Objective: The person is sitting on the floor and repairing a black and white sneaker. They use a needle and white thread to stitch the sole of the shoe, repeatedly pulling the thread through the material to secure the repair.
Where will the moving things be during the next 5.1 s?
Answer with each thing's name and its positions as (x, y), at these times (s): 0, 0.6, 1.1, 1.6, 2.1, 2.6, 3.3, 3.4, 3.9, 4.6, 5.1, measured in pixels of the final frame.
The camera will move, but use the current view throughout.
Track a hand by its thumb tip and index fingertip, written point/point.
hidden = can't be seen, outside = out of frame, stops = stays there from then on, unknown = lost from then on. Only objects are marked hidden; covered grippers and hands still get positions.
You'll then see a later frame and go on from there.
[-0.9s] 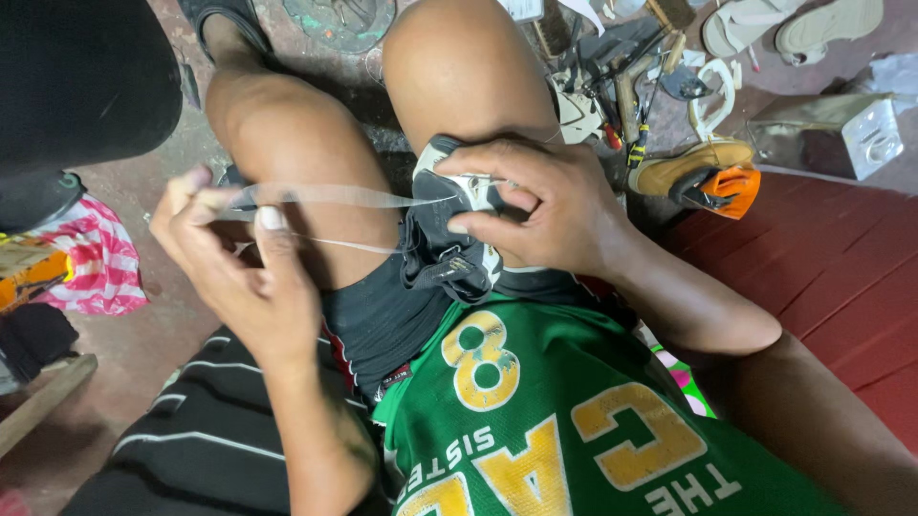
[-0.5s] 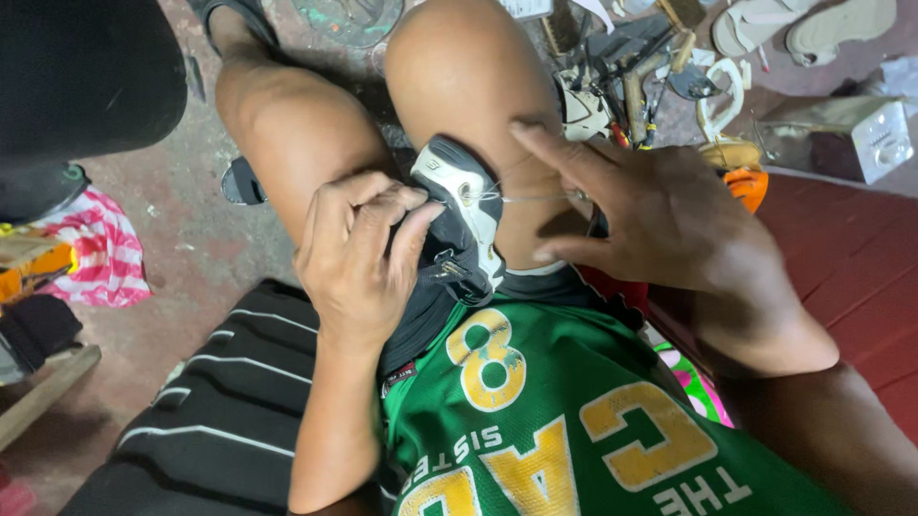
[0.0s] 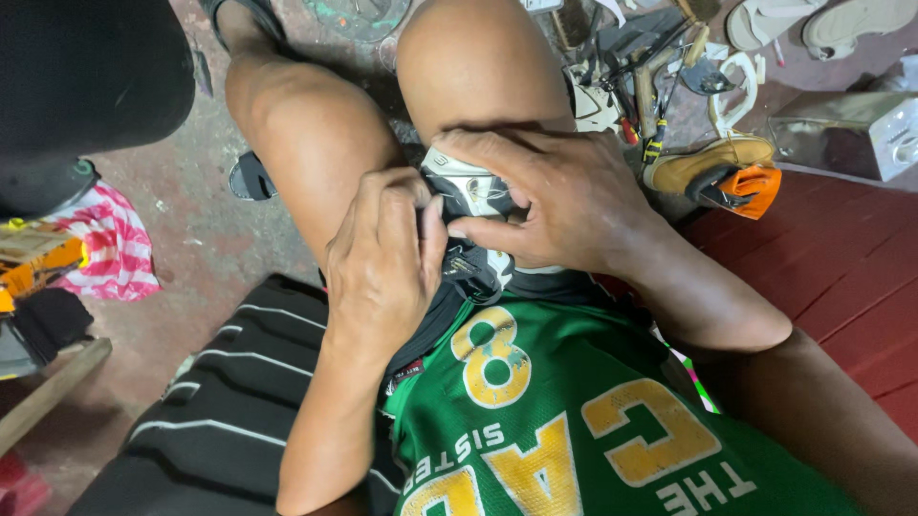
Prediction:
black and white sneaker: (465, 226) (468, 225) (467, 223) (472, 217) (466, 214) (469, 210) (478, 217) (478, 218) (480, 220) (486, 227) (480, 232)
white thread: (448, 198) (432, 214) (438, 200) (445, 208) (447, 203) (526, 148) (552, 146) (552, 148) (551, 147) hidden hidden
wooden-handled stitching needle: hidden hidden hidden hidden hidden (603, 132) (539, 210) (540, 211) (543, 208) (548, 204) (541, 207)
left hand: (436, 198)/(417, 189) (391, 235)/(391, 235) (443, 217)/(414, 197) (467, 210)/(395, 222) (425, 205)/(379, 238) (421, 180)/(427, 120) (453, 205)/(467, 147) (455, 208)/(466, 149) (461, 210)/(471, 149) (468, 210)/(490, 152) (465, 208)/(485, 162)
right hand: (462, 232)/(447, 136) (460, 235)/(455, 135) (466, 241)/(460, 136) (526, 187)/(544, 202) (470, 164)/(501, 181) (566, 117)/(555, 126) (567, 218)/(525, 200) (567, 220)/(527, 199) (565, 232)/(531, 206) (564, 202)/(549, 197) (547, 210)/(546, 205)

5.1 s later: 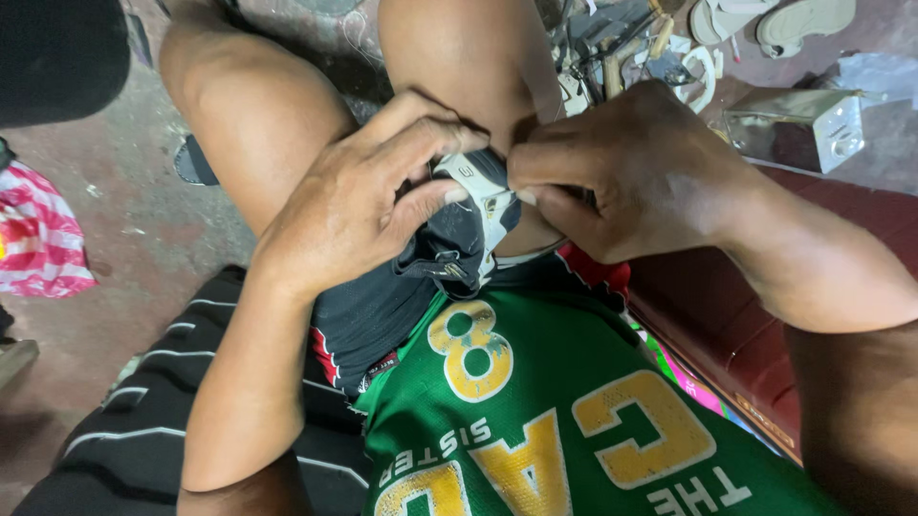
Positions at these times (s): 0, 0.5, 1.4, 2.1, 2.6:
black and white sneaker: (469, 218) (462, 223) (483, 175) (491, 151) (472, 163)
white thread: hidden hidden (505, 163) (505, 152) (476, 191)
wooden-handled stitching needle: (534, 191) (538, 183) (593, 123) (584, 122) (580, 149)
left hand: (452, 191)/(475, 140) (454, 189)/(473, 139) (476, 178)/(462, 146) (478, 173)/(463, 150) (442, 213)/(426, 208)
right hand: (540, 194)/(540, 188) (517, 195)/(534, 178) (575, 144)/(588, 132) (546, 145)/(567, 136) (541, 165)/(558, 145)

